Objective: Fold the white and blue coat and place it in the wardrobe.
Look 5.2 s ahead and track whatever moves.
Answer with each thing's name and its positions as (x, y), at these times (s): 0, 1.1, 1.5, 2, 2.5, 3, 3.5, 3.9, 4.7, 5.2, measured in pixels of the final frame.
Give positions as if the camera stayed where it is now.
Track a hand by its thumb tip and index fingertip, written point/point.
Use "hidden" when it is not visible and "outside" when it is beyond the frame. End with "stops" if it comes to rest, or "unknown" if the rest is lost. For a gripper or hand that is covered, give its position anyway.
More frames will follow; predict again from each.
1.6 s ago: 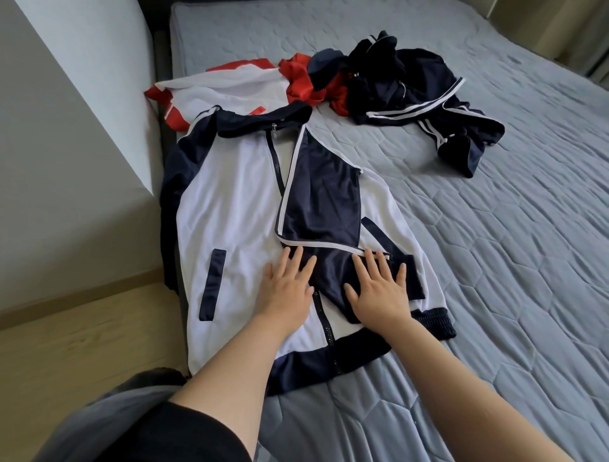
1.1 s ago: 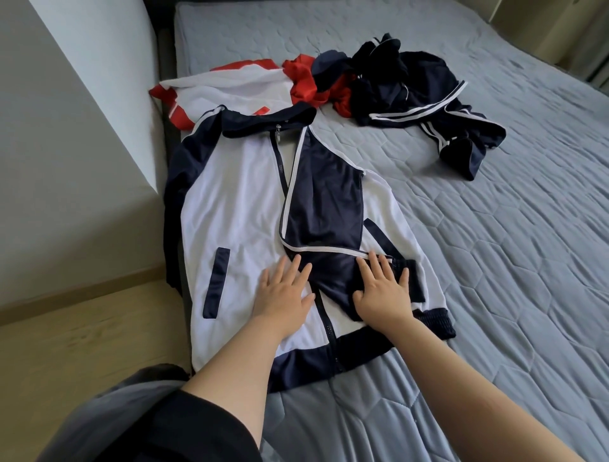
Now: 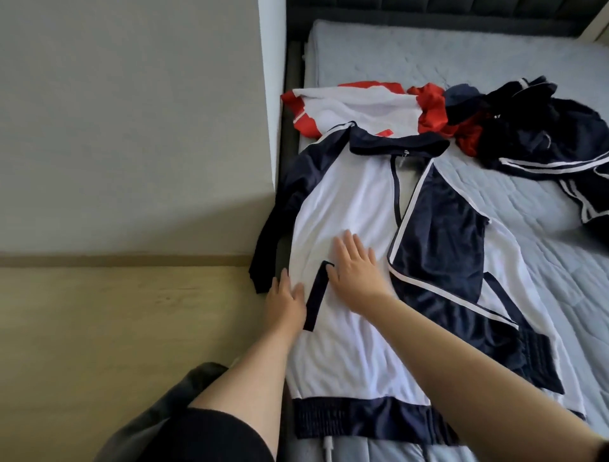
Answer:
white and navy zip jacket: (400, 276) (391, 257) (392, 264) (395, 276) (406, 281) (402, 284) (394, 280) (399, 278) (398, 274) (406, 274)
left hand: (296, 282)/(284, 268) (228, 203)/(239, 198) (191, 199)/(203, 193) (328, 280)/(353, 263) (320, 279)/(332, 256) (315, 257)/(305, 242) (303, 219)/(306, 214) (290, 227)/(291, 209) (294, 218)/(298, 204) (303, 223)/(289, 212)
right hand: (330, 261)/(337, 233) (313, 243)/(327, 219) (314, 243)/(327, 220) (448, 219)/(422, 214) (443, 288)/(422, 281) (436, 260)/(438, 251) (349, 199)/(347, 188) (368, 195)/(363, 193) (349, 167)/(349, 170) (356, 185)/(372, 204)

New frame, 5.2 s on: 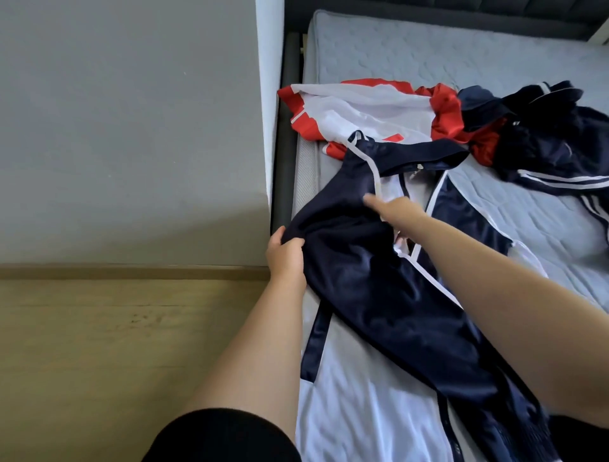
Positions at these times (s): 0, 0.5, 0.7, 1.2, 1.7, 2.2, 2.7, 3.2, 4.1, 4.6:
white and navy zip jacket: (419, 305) (420, 317) (422, 316) (426, 316) (403, 316) (434, 317) (424, 333) (426, 318) (433, 321) (431, 319)
left hand: (301, 243)/(285, 228) (375, 320)/(368, 286) (395, 339)/(386, 298) (402, 364)/(395, 323) (363, 318)/(369, 308) (375, 359)/(370, 364) (387, 348)/(382, 360) (349, 347)/(347, 366) (427, 392)/(423, 345) (377, 331)/(373, 306)
right hand: (363, 200)/(381, 222) (436, 275)/(451, 289) (445, 316)/(463, 335) (481, 332)/(513, 345) (436, 315)/(429, 323) (425, 362)/(404, 360) (451, 322)/(441, 335) (430, 353)/(432, 357) (521, 377)/(514, 351) (473, 336)/(457, 289)

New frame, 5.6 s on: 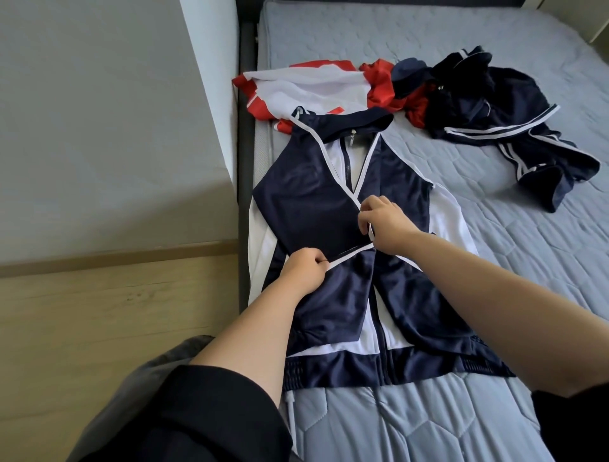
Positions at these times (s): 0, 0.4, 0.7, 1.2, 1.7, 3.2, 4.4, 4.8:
white and navy zip jacket: (362, 250) (361, 249) (363, 252) (352, 248) (356, 257) (350, 223) (359, 223) (361, 233)
left hand: (324, 261)/(325, 267) (318, 261)/(321, 265) (322, 265)/(320, 273) (306, 272)/(305, 275) (308, 225)/(313, 201) (321, 155)/(320, 153) (300, 134)/(307, 98) (302, 157)/(308, 151)
right hand: (378, 230)/(364, 232) (374, 232)/(357, 234) (369, 235)/(361, 241) (351, 263)/(354, 232) (348, 223)/(353, 199) (354, 120)/(352, 115) (381, 137)/(377, 128) (405, 160)/(395, 155)

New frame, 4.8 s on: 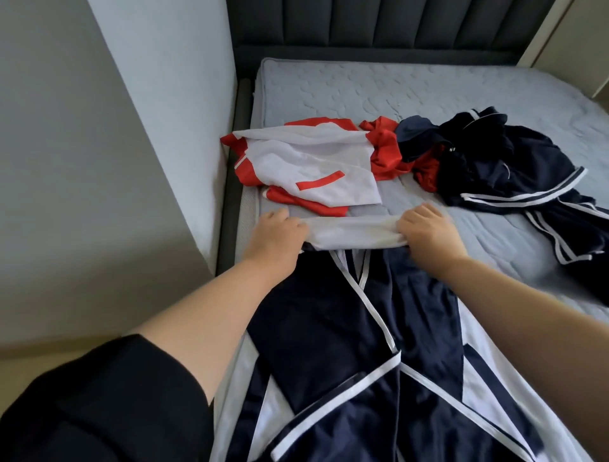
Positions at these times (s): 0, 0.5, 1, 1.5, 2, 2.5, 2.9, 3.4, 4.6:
white and navy zip jacket: (371, 343) (376, 374) (370, 369) (370, 369) (369, 373) (374, 381) (371, 381) (368, 365) (373, 368)
left hand: (294, 241)/(301, 232) (300, 328)/(303, 320) (340, 280)/(333, 250) (302, 284)/(285, 256) (262, 268)/(267, 277) (296, 291)/(289, 302) (274, 276)/(262, 264) (324, 288)/(314, 262) (283, 353)/(299, 345)
right hand: (424, 245)/(411, 240) (431, 324)/(417, 309) (362, 267)/(361, 245) (397, 271)/(410, 254) (429, 259)/(426, 270) (430, 274)/(425, 290) (421, 271)/(435, 255) (379, 286)/(381, 257) (474, 351)/(471, 335)

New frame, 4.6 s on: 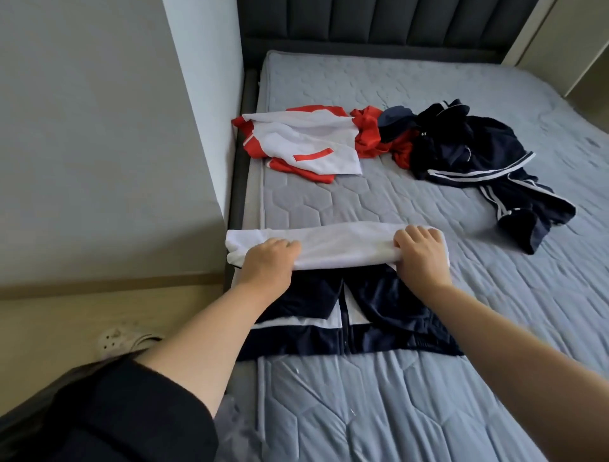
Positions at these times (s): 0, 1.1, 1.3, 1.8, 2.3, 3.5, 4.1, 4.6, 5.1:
white and navy zip jacket: (343, 281) (342, 302) (342, 302) (342, 302) (342, 302) (307, 292) (288, 289) (302, 276) (306, 284)
left hand: (279, 256)/(290, 252) (323, 289)/(318, 261) (319, 298)/(313, 267) (309, 274)/(306, 260) (273, 268)/(257, 245) (234, 258)/(238, 265) (225, 249)/(228, 253) (274, 238)/(279, 246) (276, 270)/(277, 248)
right hand: (409, 262)/(404, 248) (356, 272)/(359, 251) (372, 273)/(379, 253) (406, 267)/(424, 252) (337, 273)/(345, 248) (301, 267)/(315, 247) (261, 254)/(250, 267) (305, 248)/(283, 255) (291, 273)/(301, 262)

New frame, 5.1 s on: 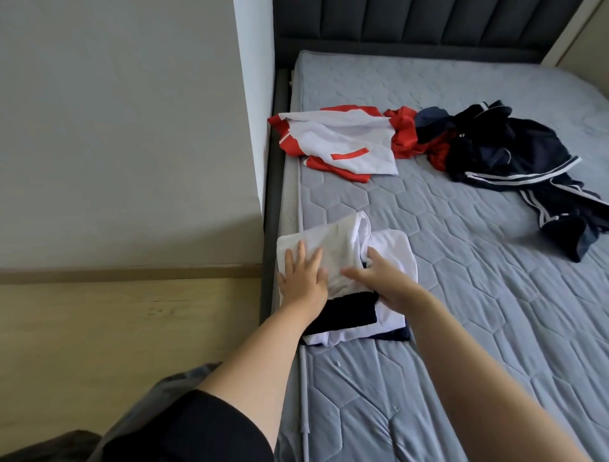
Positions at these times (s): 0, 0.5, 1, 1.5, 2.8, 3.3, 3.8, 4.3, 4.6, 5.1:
white and navy zip jacket: (347, 281) (363, 279) (360, 281) (357, 283) (334, 265) (329, 261) (327, 259) (324, 264) (332, 263) (332, 263)
left hand: (319, 265)/(320, 245) (360, 271)/(356, 239) (362, 288)/(357, 258) (358, 290)/(356, 260) (329, 252)/(310, 219) (337, 260)/(346, 257) (342, 295)/(345, 264) (333, 302)/(346, 276) (328, 244)/(328, 240) (324, 263)/(319, 232)
right hand: (337, 269)/(344, 259) (407, 272)/(405, 272) (386, 256)/(382, 229) (375, 264)/(386, 280) (385, 251)/(374, 250) (379, 309)/(376, 262) (384, 290)/(376, 266) (383, 306)/(380, 284) (398, 257)/(387, 249) (363, 211)/(357, 218)

